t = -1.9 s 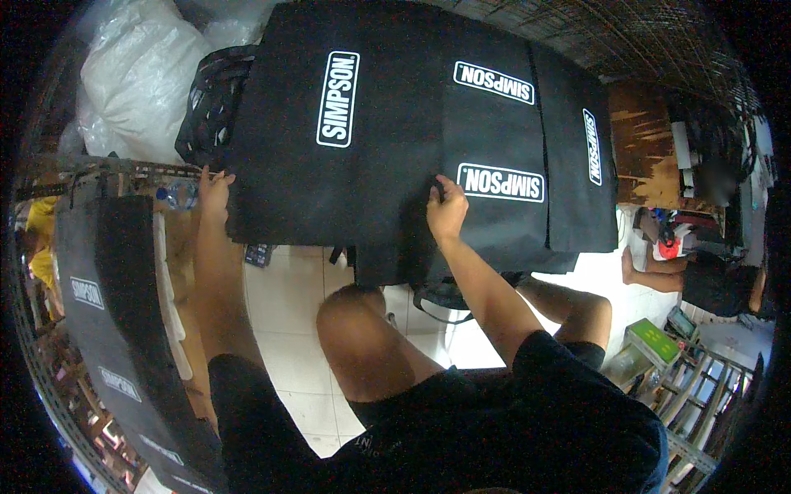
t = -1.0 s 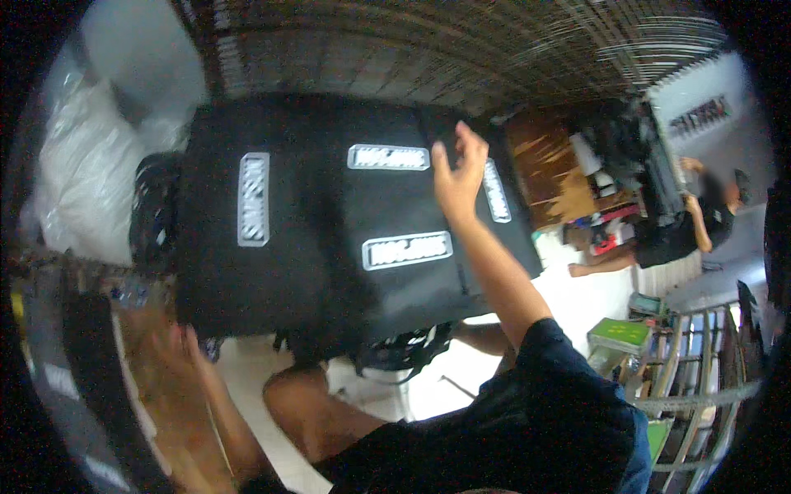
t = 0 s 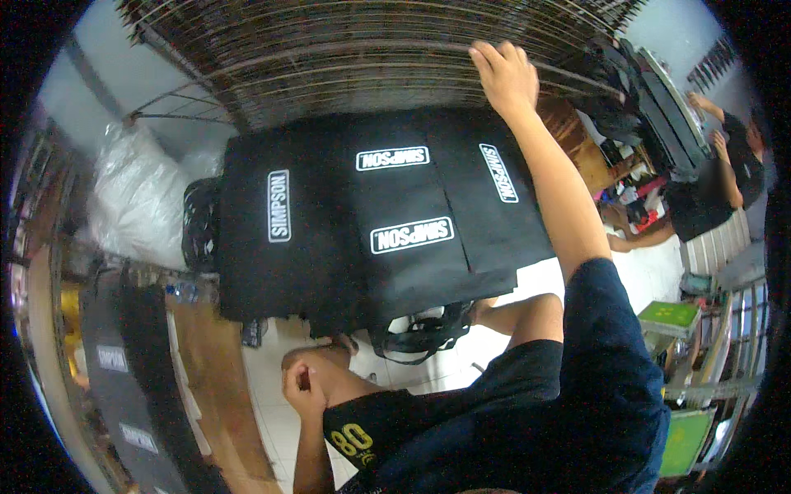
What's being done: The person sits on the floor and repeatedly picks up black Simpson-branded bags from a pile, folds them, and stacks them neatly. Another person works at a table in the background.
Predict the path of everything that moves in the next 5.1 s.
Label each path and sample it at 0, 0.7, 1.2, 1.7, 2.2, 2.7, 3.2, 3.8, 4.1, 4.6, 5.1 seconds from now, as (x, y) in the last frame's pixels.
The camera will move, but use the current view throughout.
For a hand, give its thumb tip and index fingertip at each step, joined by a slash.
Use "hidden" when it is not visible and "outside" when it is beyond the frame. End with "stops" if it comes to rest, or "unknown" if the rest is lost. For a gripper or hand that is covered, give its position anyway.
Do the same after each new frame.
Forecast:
rusty wire drying rack: (365, 80) (388, 210) (435, 211) stops
black Simpson tote bag: hidden hidden hidden hidden hidden hidden (711, 143) (683, 145) (669, 158) (708, 225) (494, 369)
left hand: (310, 368)/(302, 362) (313, 371)/(302, 360) (311, 370)/(300, 358) (476, 394)/(464, 366) (465, 388)/(449, 375) (464, 386)/(447, 362) (451, 363)/(429, 349) (466, 346)/(443, 334) (610, 227)/(586, 235) (728, 163)/(725, 148) (421, 447)/(414, 275)
right hand: (475, 55)/(480, 46) (435, 278)/(443, 262) (444, 319)/(442, 300) (464, 337)/(463, 319) (459, 335)/(458, 317) (542, 267)/(532, 253) (710, 192)/(686, 184) (732, 213)/(714, 182) (695, 203)/(690, 195) (650, 295)/(628, 263) (641, 311)/(621, 293)

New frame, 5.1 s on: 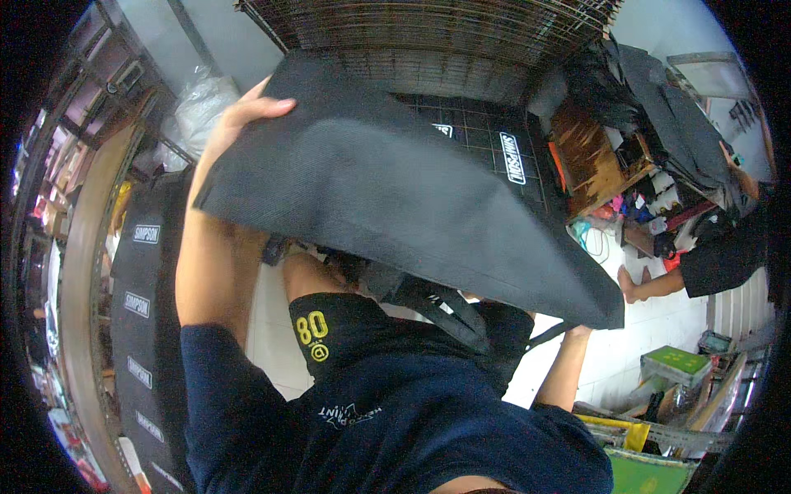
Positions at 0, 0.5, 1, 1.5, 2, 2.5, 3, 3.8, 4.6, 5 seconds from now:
black Simpson tote bag: (395, 204) (318, 249) (378, 170) (420, 138) stops
left hand: (288, 101)/(315, 70) (115, 200)/(134, 161) (178, 183)/(190, 155) (327, 162)/(314, 154) (332, 159)/(330, 154) (331, 164)/(330, 153) (330, 166)/(328, 155) stops
right hand: (622, 292)/(598, 263) (559, 245)/(533, 195) (616, 194)/(604, 150) (527, 191)/(526, 175) (515, 183)/(515, 170) (515, 182)/(515, 171) (514, 182)/(516, 172) (512, 187)/(514, 178) stops

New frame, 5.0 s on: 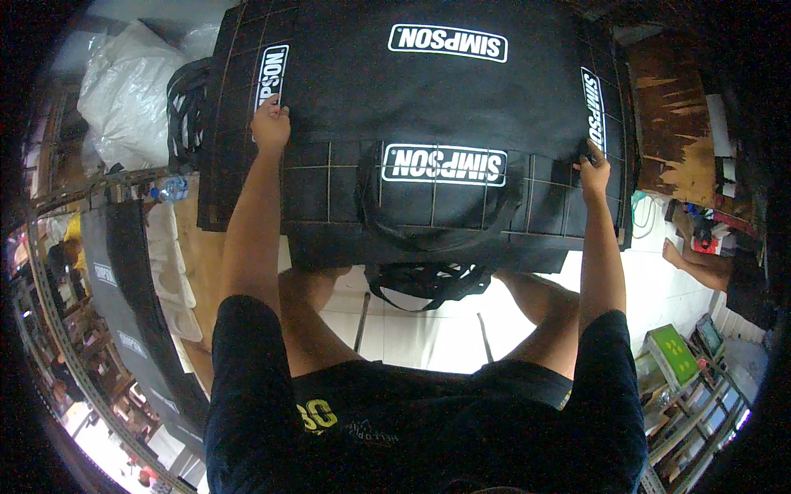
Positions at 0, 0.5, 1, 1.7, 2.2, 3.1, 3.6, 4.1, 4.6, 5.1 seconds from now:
black Simpson tote bag: (445, 64) (444, 66) (437, 72) (439, 73) (439, 72) (452, 65) (455, 63) (461, 67) stops
left hand: (286, 107)/(277, 95) (295, 105)/(279, 90) (344, 136)/(332, 117) (376, 170)/(368, 150) (374, 160)/(352, 132) (301, 118)/(281, 112) (303, 115)/(284, 107) (291, 139)/(262, 123) (398, 279)/(383, 250) (622, 351)/(638, 351)
right hand: (582, 159)/(587, 141) (573, 152)/(588, 143) (513, 191)/(533, 173) (536, 188)/(538, 176) (528, 172)/(543, 164) (585, 155)/(593, 148) (588, 156)/(592, 147) (691, 277)/(682, 232) (760, 259)/(757, 238) (682, 479)/(693, 461)

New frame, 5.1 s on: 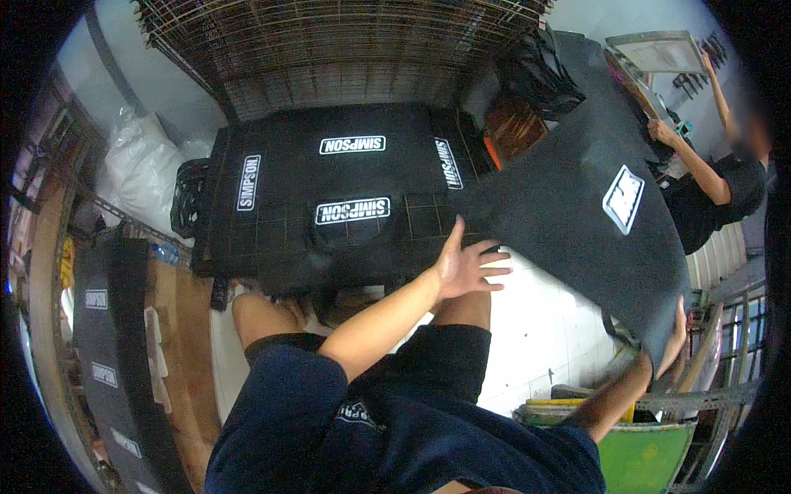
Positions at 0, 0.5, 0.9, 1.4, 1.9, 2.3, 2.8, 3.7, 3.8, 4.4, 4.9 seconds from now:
black Simpson tote bag: (593, 210) (600, 250) (596, 311) (453, 169) (350, 211) (357, 225) stops
left hand: (456, 220)/(501, 242) (610, 276)/(617, 284) (674, 258)/(674, 238) (421, 61)/(440, 19) (250, 261)/(243, 247) (263, 274)/(251, 264) (264, 276)/(253, 260) (261, 274)/(250, 259) (259, 276)/(249, 260) (261, 271)/(244, 260) (288, 259)/(270, 243)
right hand: (677, 303)/(673, 288) (677, 279)/(680, 277) (576, 341)/(577, 317) (571, 323)/(558, 305) (486, 253)/(482, 234) (472, 256)/(473, 244) (468, 257)/(471, 248) (467, 256)/(469, 248) (467, 257)/(469, 249) (467, 257)/(471, 250) (455, 256)/(461, 247)

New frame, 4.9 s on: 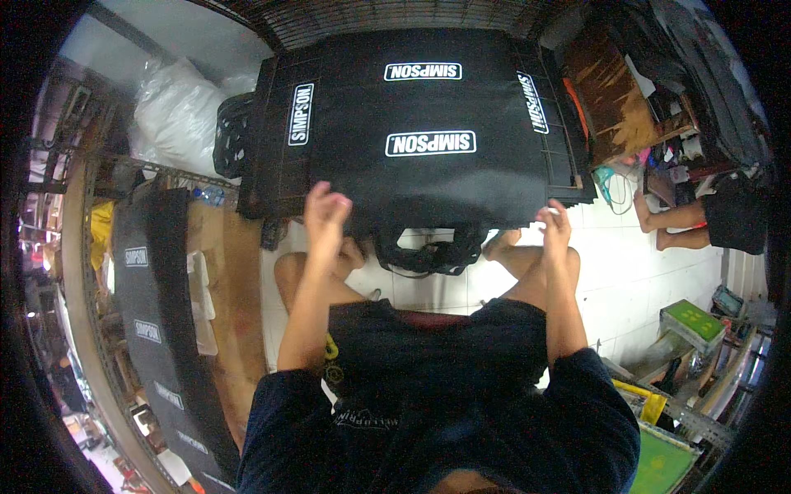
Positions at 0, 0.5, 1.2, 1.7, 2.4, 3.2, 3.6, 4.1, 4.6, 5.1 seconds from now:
left hand: (349, 206)/(327, 187) (452, 309)/(445, 292) (452, 309)/(445, 295) (452, 309)/(444, 295) (456, 307)/(449, 286) (456, 314)/(449, 294) stops
right hand: (540, 212)/(547, 202) (469, 263)/(470, 245) (467, 265)/(469, 246) (468, 265)/(469, 246) (468, 266)/(470, 247) stops

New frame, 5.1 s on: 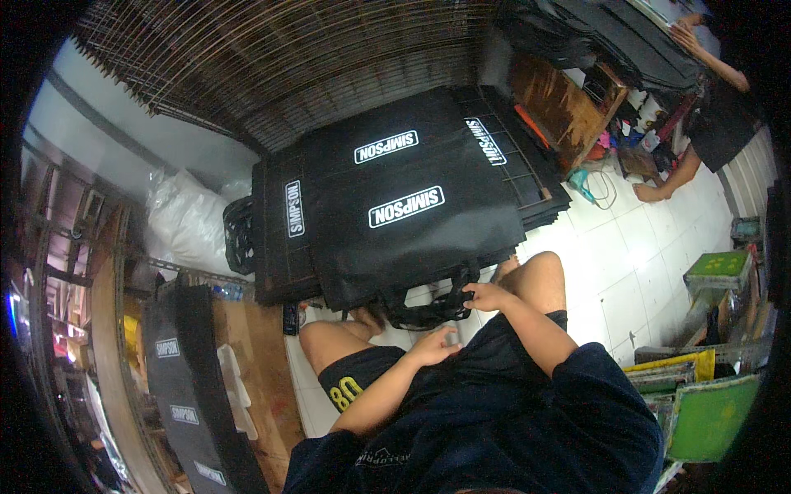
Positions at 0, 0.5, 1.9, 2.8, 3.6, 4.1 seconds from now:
right hand: (465, 306)/(465, 290) (467, 298)/(464, 284) (470, 293)/(486, 295) (473, 292)/(476, 295) (482, 283)/(478, 273) (605, 130)/(585, 119)

